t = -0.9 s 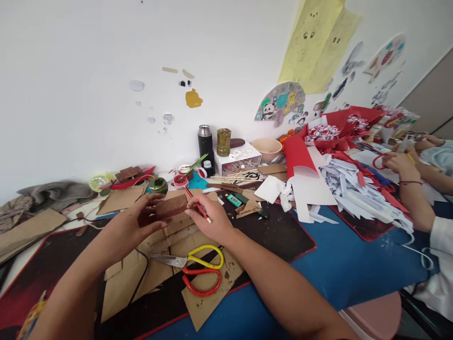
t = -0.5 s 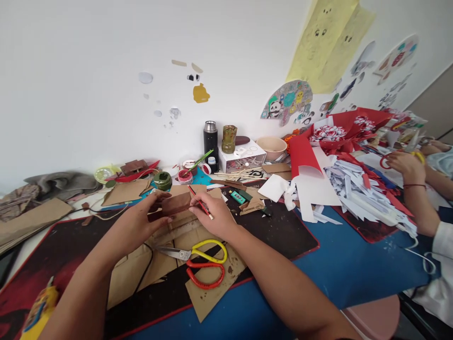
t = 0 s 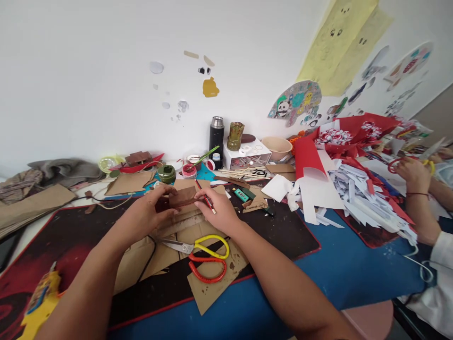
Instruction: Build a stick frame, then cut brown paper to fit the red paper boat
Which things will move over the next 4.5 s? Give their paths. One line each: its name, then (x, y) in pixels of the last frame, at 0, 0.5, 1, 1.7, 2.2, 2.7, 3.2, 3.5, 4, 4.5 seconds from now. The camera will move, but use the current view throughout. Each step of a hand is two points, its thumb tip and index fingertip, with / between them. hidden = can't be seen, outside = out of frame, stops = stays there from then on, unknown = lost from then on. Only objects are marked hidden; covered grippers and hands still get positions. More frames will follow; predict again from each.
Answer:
red pencil: (206, 197) (211, 192) (209, 196) (216, 190) (213, 202) (218, 202) (215, 210) (211, 211) (209, 213) (207, 212)
left hand: (179, 209)/(176, 195) (180, 210)/(176, 196) (179, 209)/(179, 195) (179, 208)/(183, 195) stops
right hand: (196, 202)/(194, 200) (200, 196)/(199, 194) (198, 199)/(197, 198) (206, 188)/(203, 190) (205, 196)/(190, 198) (211, 191)/(197, 199) (198, 201)/(196, 215) (194, 204)/(192, 214) (192, 204)/(192, 216) (189, 206)/(191, 217)

